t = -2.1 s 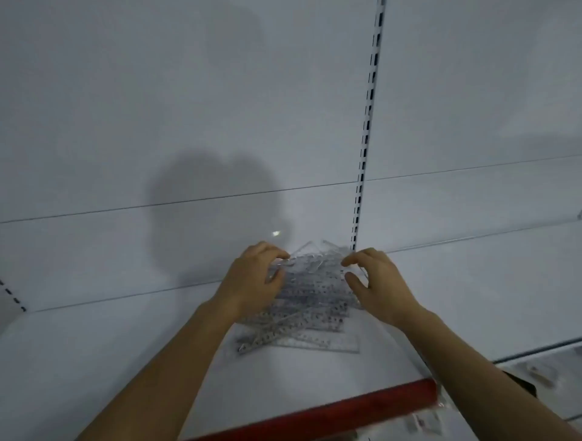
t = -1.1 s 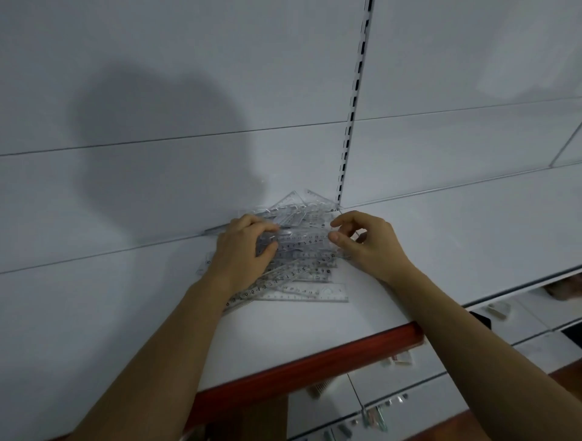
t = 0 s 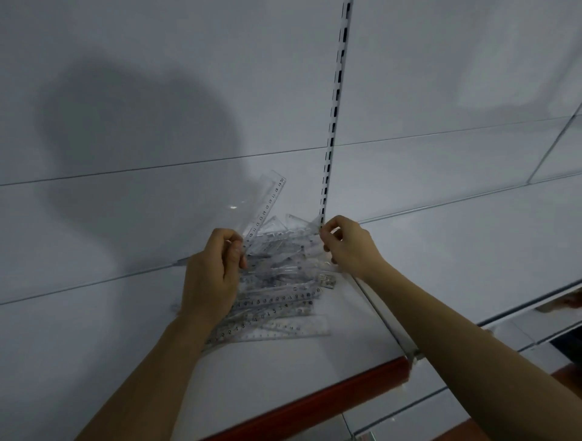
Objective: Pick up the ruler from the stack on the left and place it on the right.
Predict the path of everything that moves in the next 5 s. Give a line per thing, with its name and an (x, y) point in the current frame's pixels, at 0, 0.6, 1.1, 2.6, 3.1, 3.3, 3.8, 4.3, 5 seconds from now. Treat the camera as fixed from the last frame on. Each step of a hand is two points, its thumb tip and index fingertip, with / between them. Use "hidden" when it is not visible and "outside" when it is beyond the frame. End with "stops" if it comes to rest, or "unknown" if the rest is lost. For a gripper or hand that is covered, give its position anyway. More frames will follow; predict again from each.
narrow clear ruler: (257, 216) (307, 211) outside outside outside outside outside outside hidden
clear triangular set square: (305, 241) (319, 230) outside outside outside outside outside hidden hidden
left hand: (237, 240)/(242, 245) (249, 229)/(256, 232) (525, 212)/(543, 204) outside outside outside outside outside/(574, 168) (480, 326)/(424, 307)
right hand: (321, 230)/(322, 231) (343, 220)/(343, 221) outside outside outside outside outside outside (533, 270)/(474, 232)

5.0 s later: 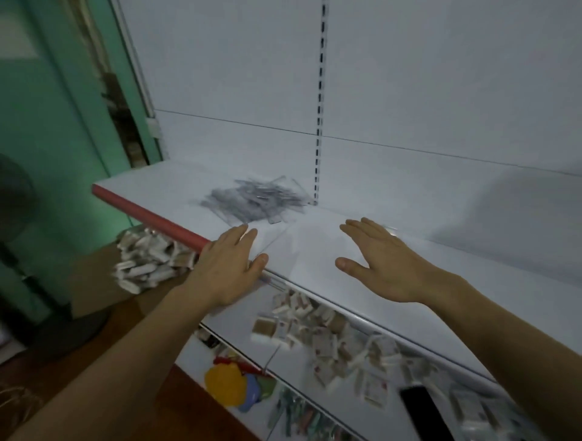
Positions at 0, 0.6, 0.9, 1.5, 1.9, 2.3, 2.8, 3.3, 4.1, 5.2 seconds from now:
wide clear ruler with bold numbers: hidden hidden hidden hidden (210, 161) (210, 160) (208, 152) (215, 148) (524, 222) outside
clear triangular set square: hidden hidden hidden hidden hidden hidden (270, 198) (280, 200) outside outside
left hand: (265, 251)/(253, 225) (191, 198)/(193, 187) (215, 188)/(224, 184) (215, 181)/(228, 178) (218, 183)/(217, 180) (216, 179)/(224, 179) (211, 174)/(225, 173) (218, 172)/(228, 167) (462, 263)/(479, 245) outside
right hand: (338, 257)/(343, 221) (231, 203)/(239, 189) (235, 203)/(244, 194) (234, 201)/(242, 195) (262, 185)/(269, 175) (257, 205)/(258, 200) (265, 190)/(266, 188) (286, 186)/(278, 186) outside outside

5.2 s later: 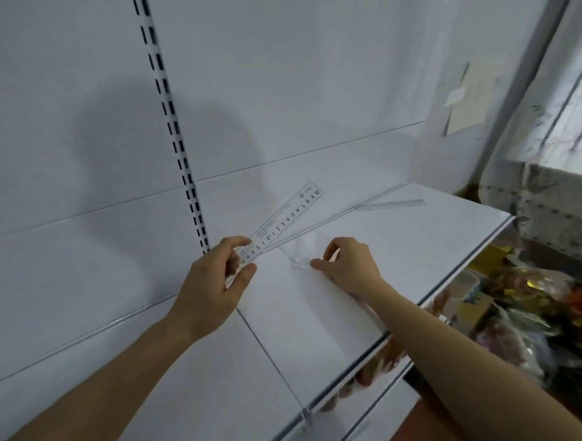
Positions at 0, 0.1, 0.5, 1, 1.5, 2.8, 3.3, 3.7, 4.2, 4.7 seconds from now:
wide clear ruler with bold numbers: (277, 225) (297, 223) (385, 220) (387, 212) (399, 211) stops
left hand: (252, 264)/(252, 245) (278, 256)/(278, 239) (370, 230)/(359, 209) (379, 231)/(354, 227) (319, 250)/(296, 226) unknown
right hand: (314, 260)/(327, 263) (344, 231)/(341, 243) (434, 209)/(429, 213) (431, 200)/(437, 198) (354, 237)/(347, 226) unknown

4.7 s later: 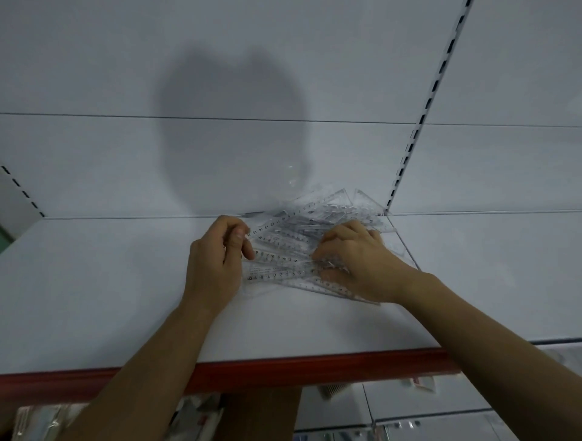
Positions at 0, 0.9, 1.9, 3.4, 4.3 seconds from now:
long clear ruler: (277, 220) (317, 169) outside outside outside
clear stencil ruler: hidden (359, 207) outside outside hidden
left hand: (238, 227)/(248, 235) (249, 208)/(263, 211) outside outside outside
right hand: (317, 270)/(311, 256) (397, 228)/(390, 228) outside outside outside

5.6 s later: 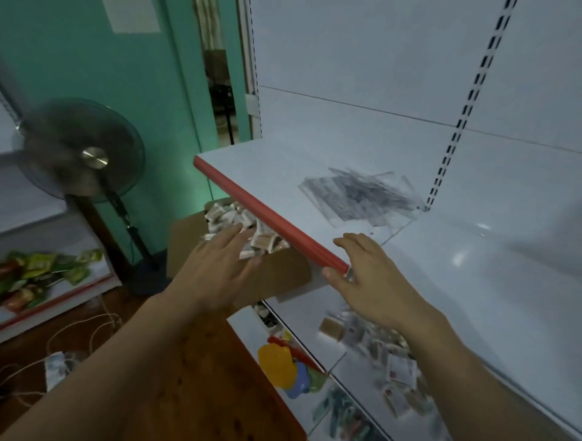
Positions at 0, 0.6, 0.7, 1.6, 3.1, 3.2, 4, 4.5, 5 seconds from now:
wide clear ruler with bold numbers: hidden hidden hidden (292, 159) (304, 123) (310, 121) outside hidden hidden
clear stencil ruler: hidden hidden hidden hidden (326, 183) (330, 182) outside hidden hidden
left hand: (261, 252)/(253, 224) (299, 200)/(305, 186) (303, 189)/(313, 173) (302, 175)/(297, 174) (301, 160)/(305, 167) (307, 161)/(304, 168) outside unknown
right hand: (324, 265)/(334, 235) (347, 209)/(358, 199) (346, 204)/(358, 198) (350, 180)/(360, 169) (326, 183)/(329, 176) (326, 182)/(332, 176) outside unknown

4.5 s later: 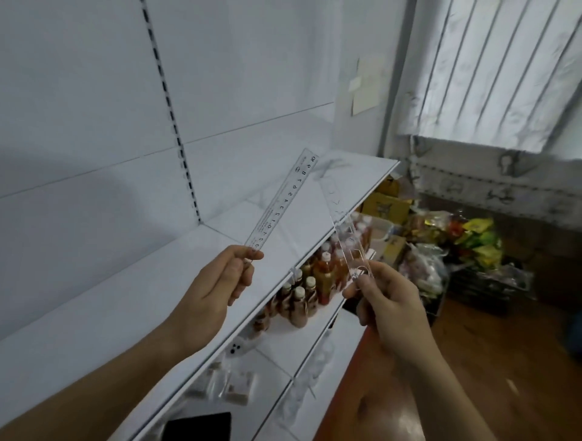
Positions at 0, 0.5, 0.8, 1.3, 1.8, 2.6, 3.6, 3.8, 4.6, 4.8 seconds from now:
wide clear ruler with bold numbers: (281, 203) (331, 144) (321, 150) (320, 144) (337, 160) (353, 149) hidden hidden hidden hidden
clear stencil ruler: (343, 227) (362, 180) (348, 167) (339, 169) (339, 169) (339, 169) hidden hidden hidden hidden
left hand: (238, 260)/(264, 260) (313, 183)/(315, 175) (301, 187)/(302, 178) (300, 178)/(297, 170) (317, 174)/(295, 170) (275, 185)/(248, 178) unknown
right hand: (362, 273)/(350, 265) (372, 202)/(367, 199) (355, 171)/(353, 169) (347, 154)/(346, 157) (346, 154)/(344, 153) (309, 174)/(300, 169) outside unknown

